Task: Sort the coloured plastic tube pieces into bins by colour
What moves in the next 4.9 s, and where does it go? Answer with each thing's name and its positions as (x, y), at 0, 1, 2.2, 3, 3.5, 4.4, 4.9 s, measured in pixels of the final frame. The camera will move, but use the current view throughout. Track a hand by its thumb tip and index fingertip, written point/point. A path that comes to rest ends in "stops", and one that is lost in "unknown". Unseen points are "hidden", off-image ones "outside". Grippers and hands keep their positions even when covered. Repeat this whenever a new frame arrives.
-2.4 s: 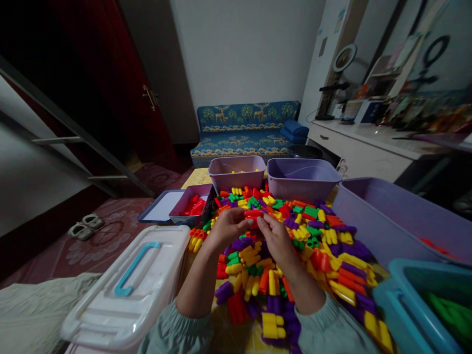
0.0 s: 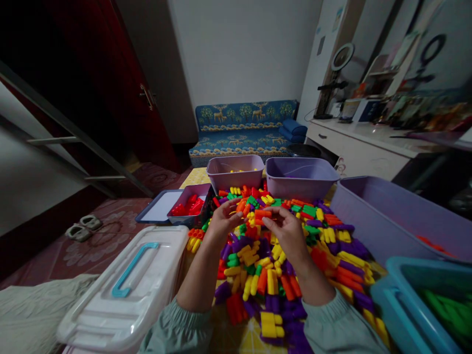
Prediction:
orange tube piece: (263, 214) (308, 191) hidden hidden hidden hidden hidden
orange tube piece: (241, 207) (249, 212) (256, 217) (415, 228) stops
left hand: (247, 213)/(241, 201) (260, 220)/(253, 211) (260, 220)/(255, 217) (253, 227)/(252, 220) (250, 251)/(252, 240) (255, 227)/(256, 215) (253, 220)/(254, 216)
right hand: (264, 218)/(264, 213) (307, 199)/(305, 196) (259, 223)/(257, 220) (289, 206)/(288, 206) (265, 238)/(261, 229) (260, 232)/(257, 215) (259, 225)/(261, 217)

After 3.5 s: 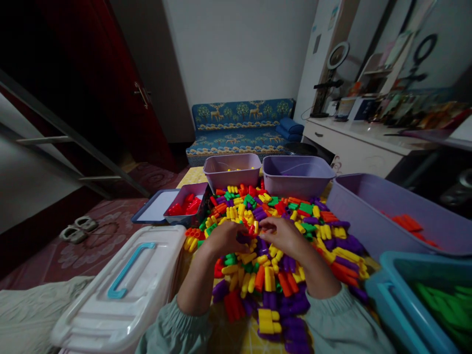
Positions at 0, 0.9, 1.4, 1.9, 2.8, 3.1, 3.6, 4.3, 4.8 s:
purple tube piece: hidden (254, 218) (253, 214) (253, 214) (281, 183) (291, 172) hidden hidden hidden
left hand: (248, 249)/(249, 238) (252, 225)/(254, 213) (251, 218)/(251, 215) (256, 214)/(253, 211) (237, 210)/(237, 201) (241, 214)/(240, 203) (250, 225)/(247, 211) (252, 239)/(254, 213) (250, 237)/(257, 216)
right hand: (262, 236)/(258, 227) (258, 230)/(254, 213) (257, 223)/(258, 215) (254, 224)/(256, 213) (272, 203)/(269, 195) (283, 187)/(284, 179) (268, 223)/(265, 208) (261, 231)/(261, 218) (261, 234)/(256, 213)

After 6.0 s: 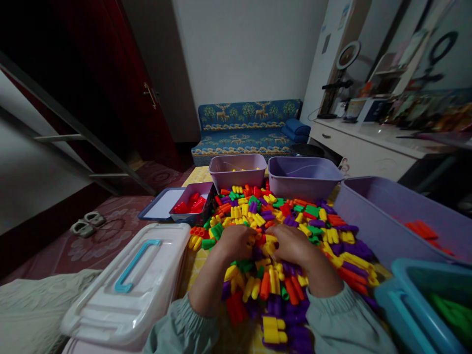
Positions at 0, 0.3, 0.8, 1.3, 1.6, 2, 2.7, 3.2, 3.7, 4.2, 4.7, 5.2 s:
yellow tube piece: (270, 241) (256, 231) (259, 218) hidden hidden hidden hidden hidden hidden hidden hidden hidden
left hand: (250, 253)/(259, 237) (249, 237)/(258, 223) (249, 225)/(256, 209) (230, 228)/(241, 220) (237, 255)/(242, 240) (242, 245)/(249, 241) (245, 213)/(244, 204) (232, 185)/(230, 175) (253, 228)/(256, 213) (253, 231)/(256, 217) (256, 234)/(259, 217) (259, 326)/(264, 275)
right hand: (276, 254)/(265, 234) (264, 232)/(257, 222) (262, 223)/(258, 208) (264, 224)/(261, 208) (256, 238)/(248, 227) (255, 243)/(243, 229) (249, 221)/(246, 209) (253, 183)/(254, 178) (284, 213)/(287, 202) (253, 225)/(259, 209) (273, 256)/(277, 231) (279, 316)/(276, 271)

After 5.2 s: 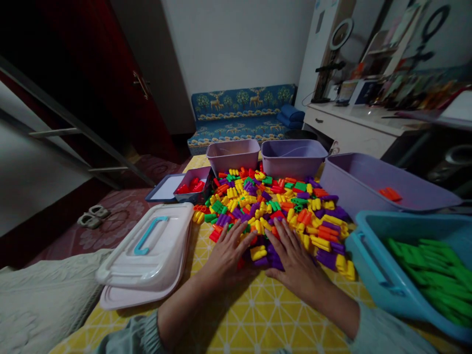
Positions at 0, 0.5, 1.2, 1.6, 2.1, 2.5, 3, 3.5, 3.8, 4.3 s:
pile of coloured tube pieces: (271, 216) (268, 211) (265, 209) (262, 208) (262, 210) (260, 208) (258, 206) (257, 210) stops
left hand: (254, 271)/(257, 234) (236, 216)/(239, 196) (235, 218)/(238, 202) (234, 219)/(237, 202) (234, 218)/(237, 202) (234, 219)/(237, 203) (235, 218)/(237, 203) (236, 218)/(237, 203) (237, 216)/(238, 203) (239, 214)/(236, 200)
right hand: (270, 264)/(267, 230) (280, 220)/(288, 197) (312, 243)/(330, 223) (269, 204)/(275, 189) (317, 206)/(337, 198) unknown

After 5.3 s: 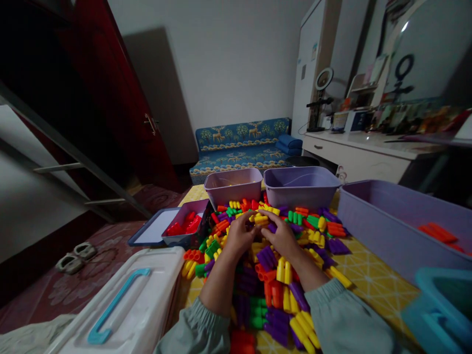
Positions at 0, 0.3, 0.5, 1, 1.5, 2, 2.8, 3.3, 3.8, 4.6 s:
yellow tube piece: (260, 218) (258, 216) (259, 215) (260, 217) (257, 218) (259, 217) (260, 216) (259, 215) (242, 176) (237, 183)
left hand: (259, 227)/(257, 213) (255, 220)/(257, 213) (256, 218)/(259, 220) (261, 221)/(255, 219) (258, 225)/(255, 219) (255, 223)/(256, 217) (262, 224)/(259, 211) (261, 222)/(257, 212) (243, 181)/(241, 172) (237, 184)/(232, 187)

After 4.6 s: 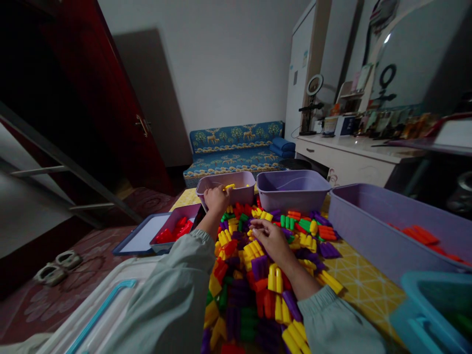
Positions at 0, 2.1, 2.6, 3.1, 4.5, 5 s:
yellow tube piece: hidden (254, 257) (258, 249) (248, 236) hidden hidden
left hand: (230, 188)/(224, 190) (271, 270)/(285, 255) (259, 266)/(267, 246) (250, 244)/(257, 245) (234, 203)/(232, 199) (239, 270)/(252, 249)

